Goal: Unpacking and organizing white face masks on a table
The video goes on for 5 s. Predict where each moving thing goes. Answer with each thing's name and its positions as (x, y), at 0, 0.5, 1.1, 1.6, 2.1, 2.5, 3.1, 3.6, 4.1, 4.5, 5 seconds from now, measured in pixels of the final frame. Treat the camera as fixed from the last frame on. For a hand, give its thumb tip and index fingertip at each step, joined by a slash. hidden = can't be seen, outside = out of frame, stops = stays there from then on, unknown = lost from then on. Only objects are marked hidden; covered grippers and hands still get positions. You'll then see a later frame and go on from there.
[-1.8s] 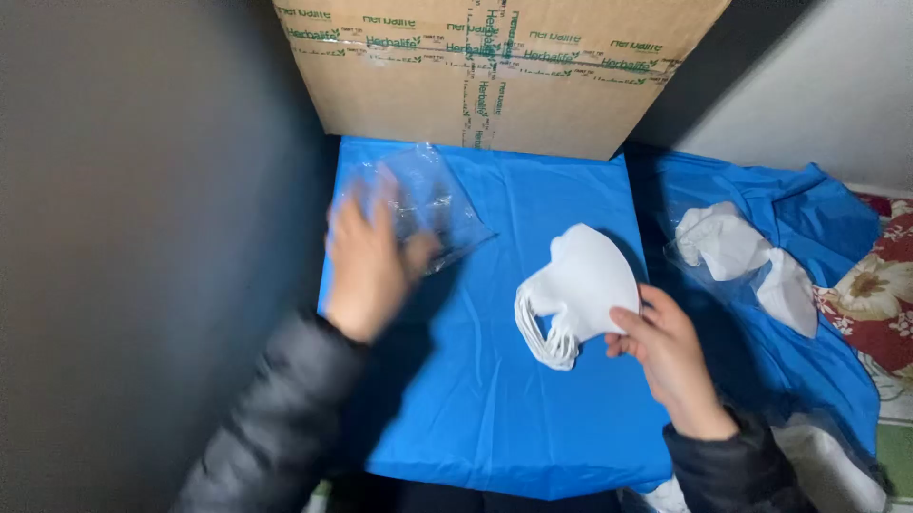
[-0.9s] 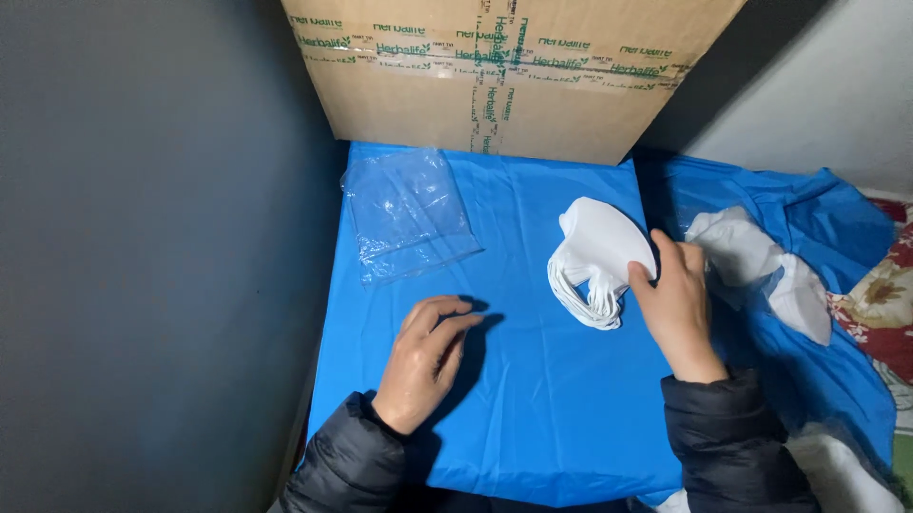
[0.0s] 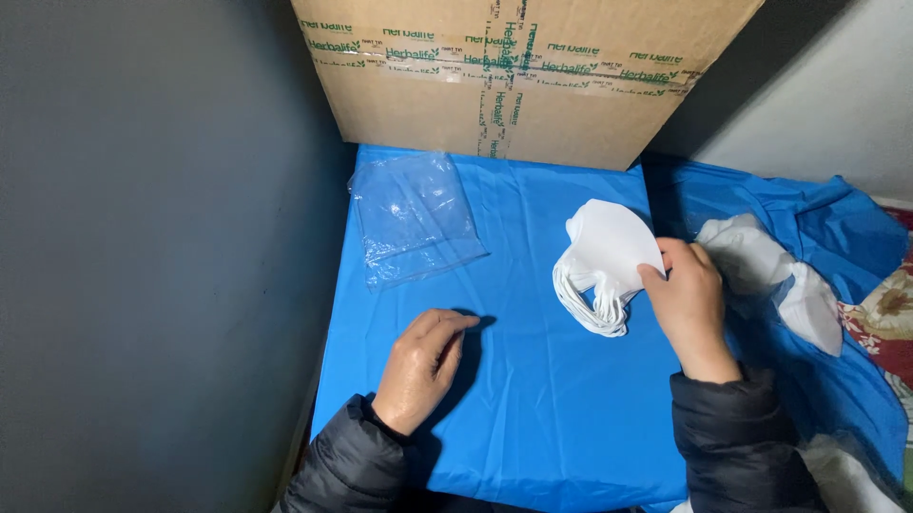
white face mask: (615, 247) (528, 312) (512, 324) (515, 325) (515, 325) (515, 325) hidden hidden hidden hidden hidden
white face mask: hidden hidden hidden hidden (613, 247) (609, 257) (520, 323) stops
left hand: (459, 337)/(477, 320) (477, 359)/(450, 280) (444, 331)/(452, 306) (451, 342)/(455, 315) (450, 338)/(453, 316) (462, 337)/(448, 293) (449, 338)/(457, 307) (447, 337)/(453, 319) (458, 329)/(450, 313) stops
right hand: (646, 269)/(653, 249) (575, 331)/(576, 302) (545, 353)/(539, 326) (646, 258)/(661, 227) (633, 258)/(650, 227) (651, 266)/(656, 265) (559, 335)/(559, 299) (546, 340)/(540, 319) (628, 257)/(656, 213) (627, 257)/(646, 223) (654, 252)/(652, 250)

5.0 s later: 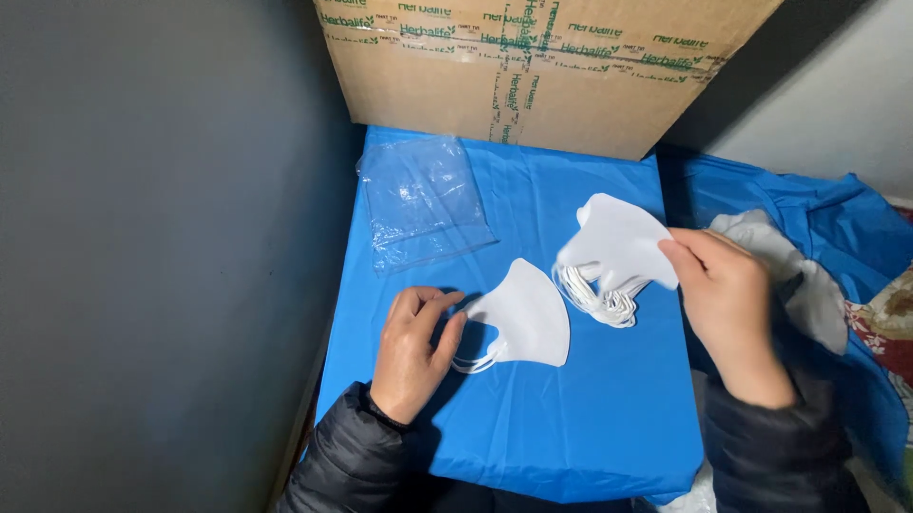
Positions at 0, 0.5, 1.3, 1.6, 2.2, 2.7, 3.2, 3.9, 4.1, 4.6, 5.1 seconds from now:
white face mask: (622, 244) (537, 306) (523, 312) (525, 314) (525, 314) (525, 314) (525, 314) hidden hidden hidden hidden
white face mask: hidden hidden hidden hidden (621, 240) (621, 238) (618, 245) (528, 309) stops
right hand: (668, 244)/(665, 242) (586, 317)/(585, 278) (567, 324)/(545, 309) (626, 278)/(629, 257) (640, 254)/(656, 220) (639, 255)/(660, 207) (657, 233)/(658, 230) (570, 317)/(567, 284) (561, 319)/(547, 290) (585, 302)/(579, 284) (635, 258)/(656, 223)

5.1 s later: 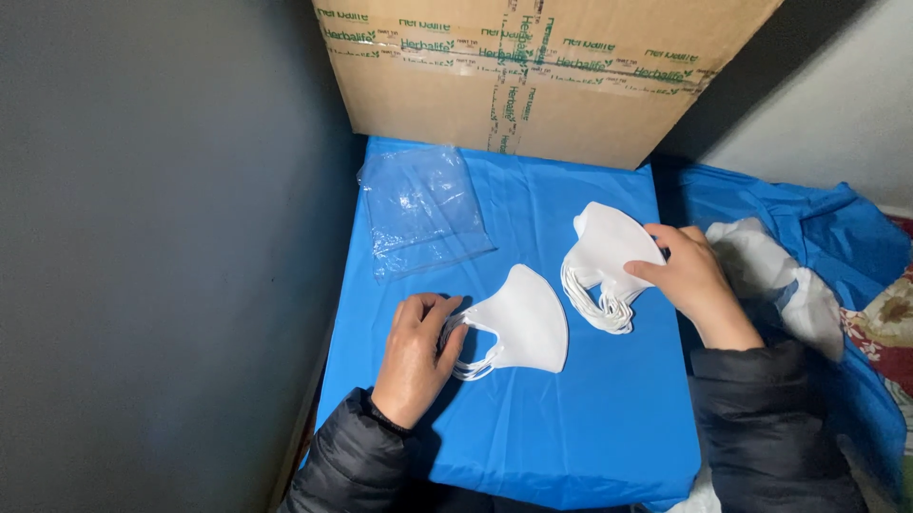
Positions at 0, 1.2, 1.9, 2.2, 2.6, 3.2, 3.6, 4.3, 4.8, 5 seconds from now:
white face mask: (616, 248) (612, 249) (527, 314) (518, 316) (524, 318) (524, 318) (524, 318) hidden hidden hidden
white face mask: hidden hidden hidden hidden hidden (619, 249) (611, 249) (535, 308) (520, 316) (523, 317)
left hand: (460, 324)/(459, 303) (467, 328)/(464, 300) (458, 326)/(461, 291) (454, 328)/(461, 305) (464, 326)/(457, 300) (459, 318)/(459, 299) (457, 320)/(458, 298) (466, 332)/(453, 280) (456, 330)/(462, 305) (465, 331)/(460, 304)
right hand: (631, 262)/(651, 228) (654, 245)/(656, 240) (568, 327)/(570, 289) (555, 332)/(544, 312) (612, 290)/(610, 276) (636, 263)/(652, 225) (642, 253)/(649, 244) (584, 325)/(583, 284) (562, 328)/(548, 310) (561, 326)/(549, 316)

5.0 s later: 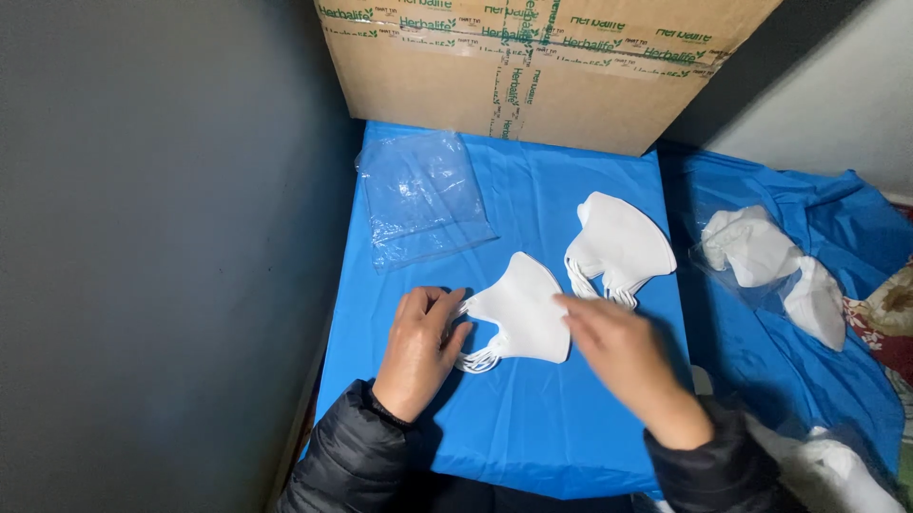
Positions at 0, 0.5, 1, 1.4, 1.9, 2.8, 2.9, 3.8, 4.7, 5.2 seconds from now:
white face mask: hidden hidden (620, 242) (619, 241) (615, 242) (536, 303) (532, 304) stops
right hand: (563, 317)/(551, 307) (635, 257)/(661, 213) (635, 257)/(648, 221) (636, 259)/(652, 225) (639, 261)/(644, 240) (570, 323)/(555, 288) (565, 322)/(550, 295) (633, 264)/(638, 240) (640, 253)/(654, 221) (658, 240)/(655, 215)

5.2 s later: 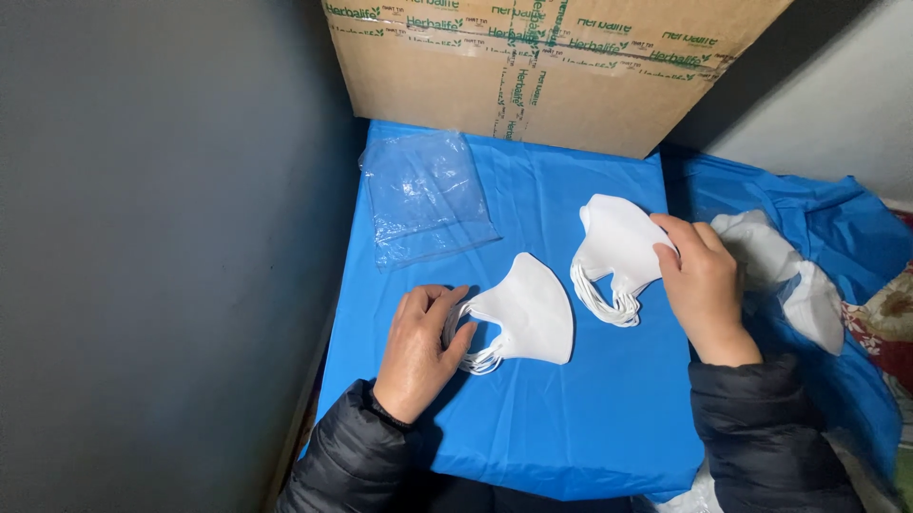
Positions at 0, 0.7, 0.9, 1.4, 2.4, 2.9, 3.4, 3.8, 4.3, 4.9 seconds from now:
white face mask: (623, 241) (618, 242) (619, 242) (567, 292) (530, 311) (530, 311) (530, 311) (530, 311) (530, 311) hidden
white face mask: hidden hidden hidden hidden hidden hidden hidden (623, 241) (584, 284) (531, 306)
left hand: (470, 323)/(465, 293) (470, 325)/(466, 291) (469, 324)/(466, 292) (480, 360)/(471, 272) (459, 328)/(466, 296) (472, 324)/(464, 285) (472, 323)/(464, 284) (472, 324)/(465, 285) (486, 349)/(464, 270) (460, 322)/(468, 288)
right hand: (660, 243)/(658, 218) (654, 243)/(653, 234) (659, 235)/(665, 232) (626, 317)/(642, 270) (576, 313)/(563, 296) (642, 256)/(666, 214) (642, 259)/(664, 214) (644, 262)/(655, 228) (636, 294)/(645, 277) (570, 321)/(566, 289)

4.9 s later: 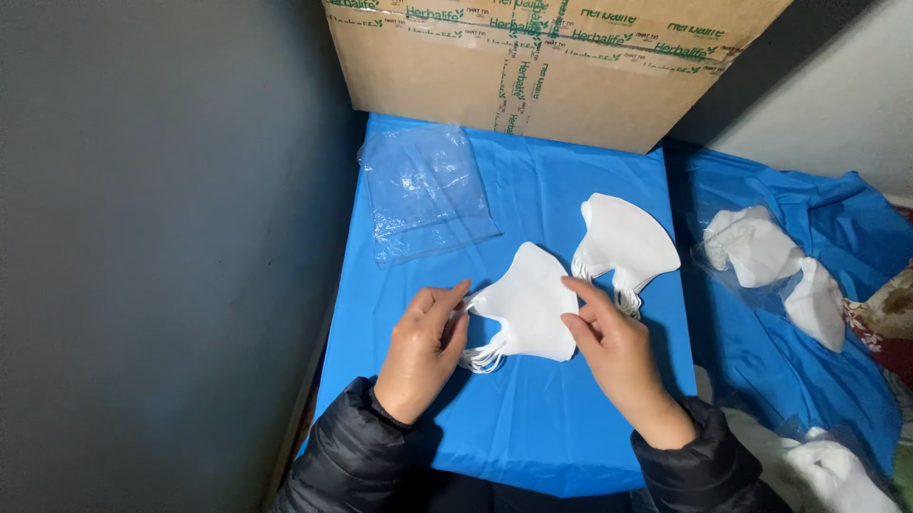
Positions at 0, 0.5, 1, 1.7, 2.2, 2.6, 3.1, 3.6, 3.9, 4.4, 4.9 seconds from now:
white face mask: hidden hidden hidden (622, 241) (544, 299) (535, 301) stops
white face mask: hidden hidden hidden hidden hidden hidden hidden hidden (627, 237) (625, 236) (610, 260)
left hand: (460, 318)/(468, 284) (452, 318)/(462, 300) (473, 319)/(461, 290) (483, 321)/(464, 281) (481, 351)/(451, 262) (461, 314)/(465, 280) (461, 323)/(465, 295) (474, 317)/(461, 279) (472, 317)/(461, 279) (472, 318)/(461, 280) (491, 335)/(475, 269)
right hand: (571, 317)/(568, 286) (561, 319)/(548, 302) (640, 257)/(653, 230) (655, 238)/(661, 234) (599, 317)/(600, 270) (579, 310)/(571, 274) (569, 316)/(551, 297) (649, 258)/(670, 210) (641, 263)/(655, 219) (640, 271)/(657, 218) (672, 274)/(661, 257)

